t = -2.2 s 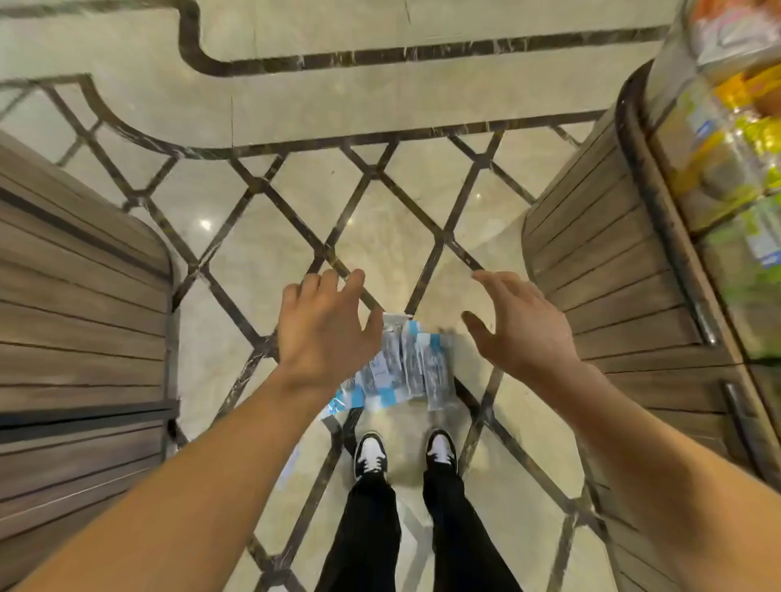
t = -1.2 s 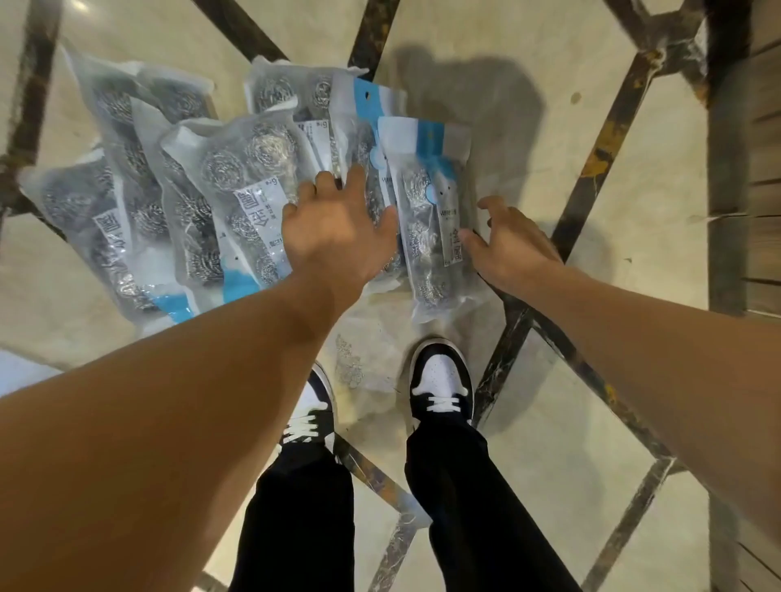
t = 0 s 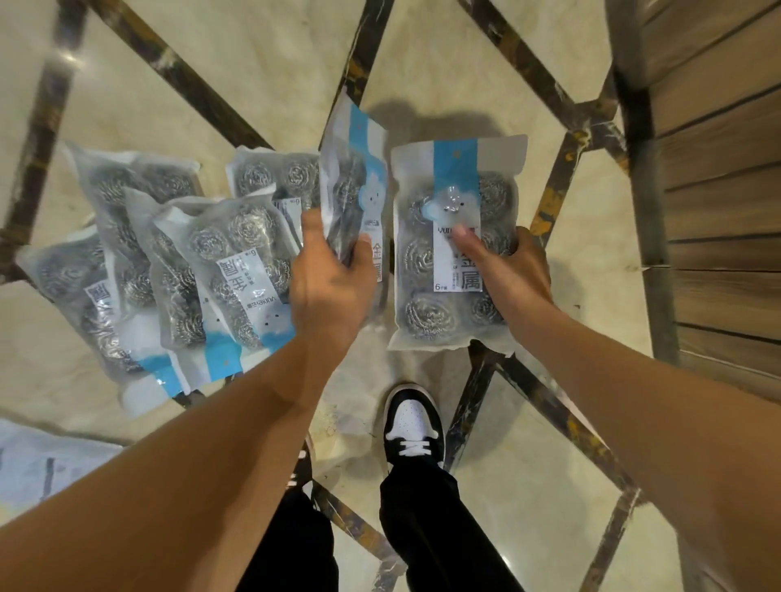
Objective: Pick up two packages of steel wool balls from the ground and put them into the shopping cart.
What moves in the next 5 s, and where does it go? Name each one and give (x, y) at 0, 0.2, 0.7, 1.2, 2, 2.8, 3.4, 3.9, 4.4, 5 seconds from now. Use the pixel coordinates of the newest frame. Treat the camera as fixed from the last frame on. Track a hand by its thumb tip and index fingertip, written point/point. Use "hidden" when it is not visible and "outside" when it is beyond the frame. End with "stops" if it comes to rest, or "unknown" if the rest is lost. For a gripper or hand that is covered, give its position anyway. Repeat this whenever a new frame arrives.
steel wool ball package: (455, 244) (512, 108) hidden hidden hidden hidden hidden hidden hidden hidden
steel wool ball package: (355, 201) (251, 120) hidden hidden hidden hidden hidden hidden hidden hidden
left hand: (361, 232)/(318, 209) (289, 158)/(239, 140) unknown
right hand: (452, 218)/(488, 226) (474, 138)/(513, 141) unknown

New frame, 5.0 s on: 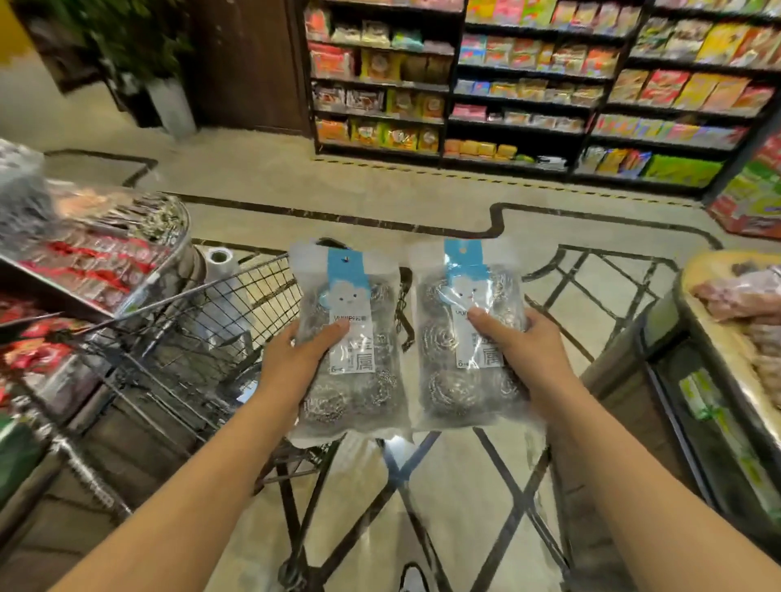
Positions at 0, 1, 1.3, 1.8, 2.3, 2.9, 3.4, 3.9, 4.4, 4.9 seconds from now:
steel wool ball package: (471, 334) (315, 288) (309, 304) (316, 355) (321, 368) (306, 337) (306, 337) hidden hidden hidden
steel wool ball package: (349, 344) (229, 335) (241, 349) (282, 385) (287, 395) (286, 388) (286, 388) hidden hidden hidden
left hand: (351, 325)/(335, 319) (223, 312)/(213, 339) (236, 322)/(218, 357) (280, 378)/(270, 389) (291, 393)/(273, 417) (248, 355)/(226, 360) outside unknown
right hand: (467, 311)/(485, 314) (308, 280)/(322, 282) (300, 297)/(313, 297) (306, 355)/(317, 348) (315, 367)/(334, 352) (263, 344)/(248, 332) (37, 377)/outside unknown

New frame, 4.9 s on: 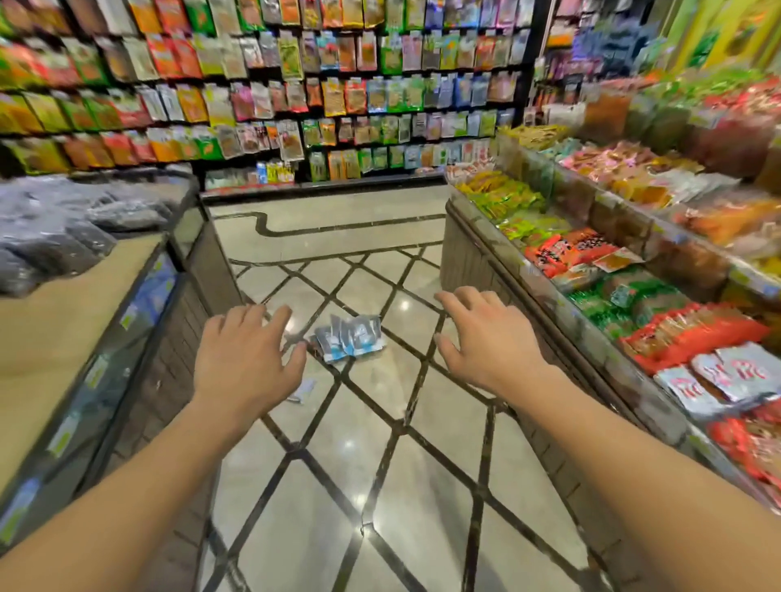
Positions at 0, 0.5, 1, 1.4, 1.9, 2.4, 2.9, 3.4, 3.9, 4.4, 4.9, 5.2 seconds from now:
steel wool ball package: (359, 337) (359, 337) (359, 337) (359, 337) (359, 337) (359, 337) (359, 337) (359, 334) (387, 324) (397, 326) (388, 307) (370, 262)
steel wool ball package: hidden (368, 320) (368, 320) (368, 320) (368, 320) (368, 320) (368, 320) (368, 320) (368, 320) (368, 327) (359, 310) (334, 265)
left hand: (302, 348)/(278, 327) (266, 261)/(253, 256) (294, 219)/(285, 219) (315, 198)/(305, 200) (320, 197)/(312, 198) (331, 233)/(327, 233) (349, 306)/(344, 309) (350, 327)/(344, 327) (362, 323)/(358, 325) (375, 325)/(356, 329) (364, 309)/(354, 308) (338, 261)/(330, 264)
right hand: (435, 333)/(438, 291) (347, 245)/(353, 223) (342, 212)/(347, 197) (353, 192)/(356, 181) (350, 194)/(354, 187) (356, 232)/(358, 228) (367, 310)/(370, 310) (357, 330)/(371, 333) (388, 320)/(391, 320) (396, 321)/(402, 324) (384, 304)/(392, 304) (366, 257)/(373, 259)

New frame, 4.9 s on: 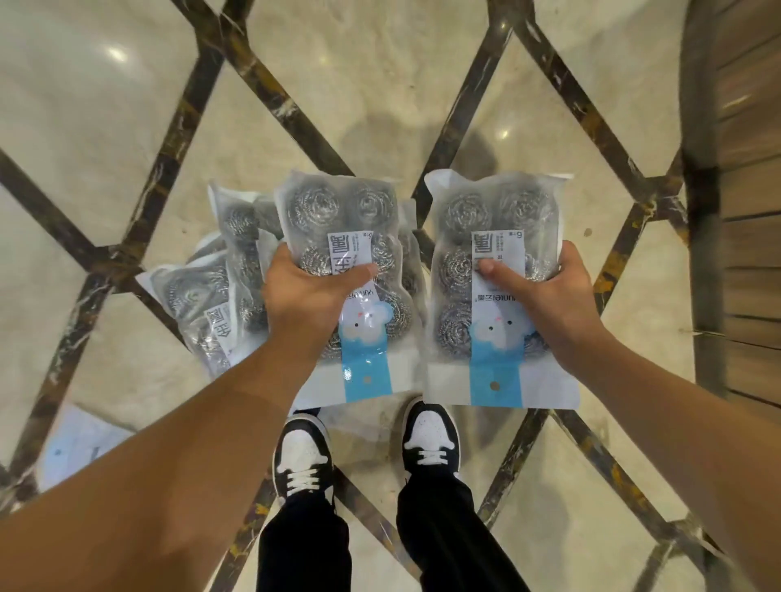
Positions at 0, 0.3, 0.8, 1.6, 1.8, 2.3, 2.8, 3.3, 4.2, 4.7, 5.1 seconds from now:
steel wool ball package: (500, 290) (633, 37) hidden hidden hidden hidden hidden hidden hidden hidden hidden
left hand: (373, 265)/(324, 250) outside unknown
right hand: (482, 267)/(517, 249) outside unknown

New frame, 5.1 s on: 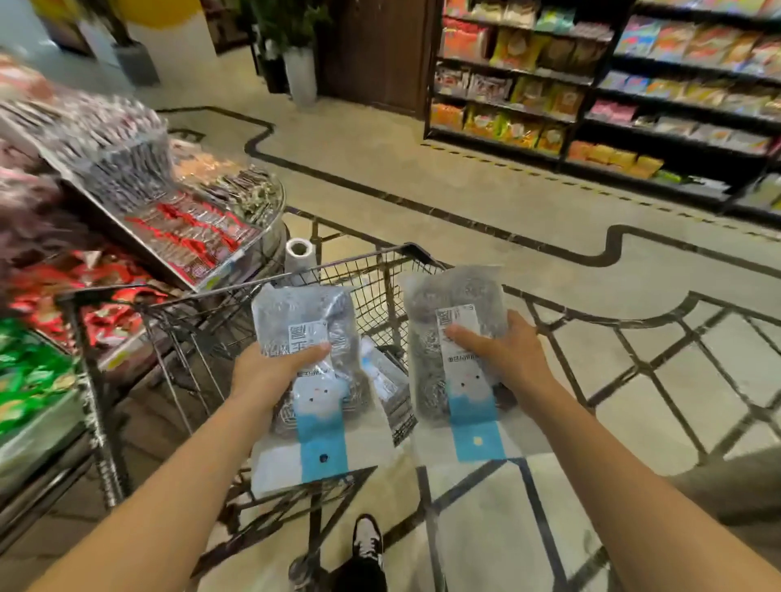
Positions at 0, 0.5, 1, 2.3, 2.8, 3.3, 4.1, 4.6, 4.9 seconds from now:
steel wool ball package: (464, 364) (380, 308) (365, 329) (365, 352) (365, 352) hidden hidden hidden hidden
steel wool ball package: (315, 386) (274, 351) (300, 376) (328, 404) (328, 404) hidden hidden hidden hidden
left hand: (331, 351)/(306, 342) (285, 328)/(261, 333) (306, 360)/(279, 373) (296, 354)/(269, 348) (87, 362)/(6, 364) unknown
right hand: (446, 330)/(471, 323) (360, 291)/(386, 285) (349, 324)/(367, 309) (328, 324)/(331, 303) (152, 299)/(121, 268) unknown

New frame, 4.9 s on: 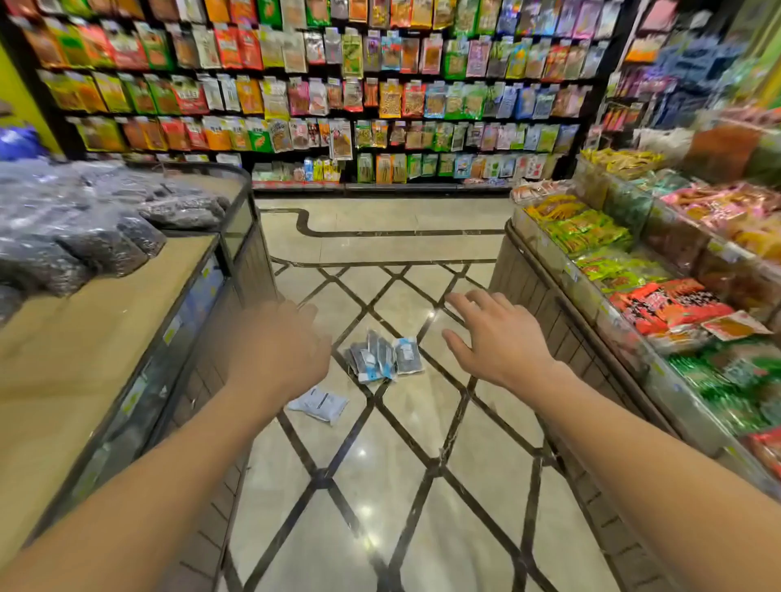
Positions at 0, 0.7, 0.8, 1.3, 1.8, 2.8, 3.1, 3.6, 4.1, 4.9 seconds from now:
steel wool ball package: (408, 356) (408, 356) (408, 356) (408, 356) (408, 356) (408, 356) (407, 355) (409, 354) (411, 329) (384, 173)
steel wool ball package: (386, 359) (386, 359) (386, 359) (386, 359) (386, 359) (386, 359) (386, 359) (387, 357) (388, 339) (348, 177)
left hand: (328, 339)/(306, 325) (366, 247)/(353, 238) (373, 239)/(361, 230) (390, 208)/(376, 212) (384, 207)/(375, 210) (387, 338)/(382, 337) (389, 353)/(384, 346) (390, 356)/(383, 353) (391, 332)/(383, 333) (351, 169)/(345, 167)
right hand: (444, 330)/(450, 295) (429, 245)/(435, 229) (430, 236)/(436, 221) (430, 209)/(434, 199) (413, 208)/(417, 202) (409, 341)/(412, 338) (405, 353)/(419, 352) (403, 347)/(415, 350) (404, 320)/(415, 325) (380, 159)/(387, 164)

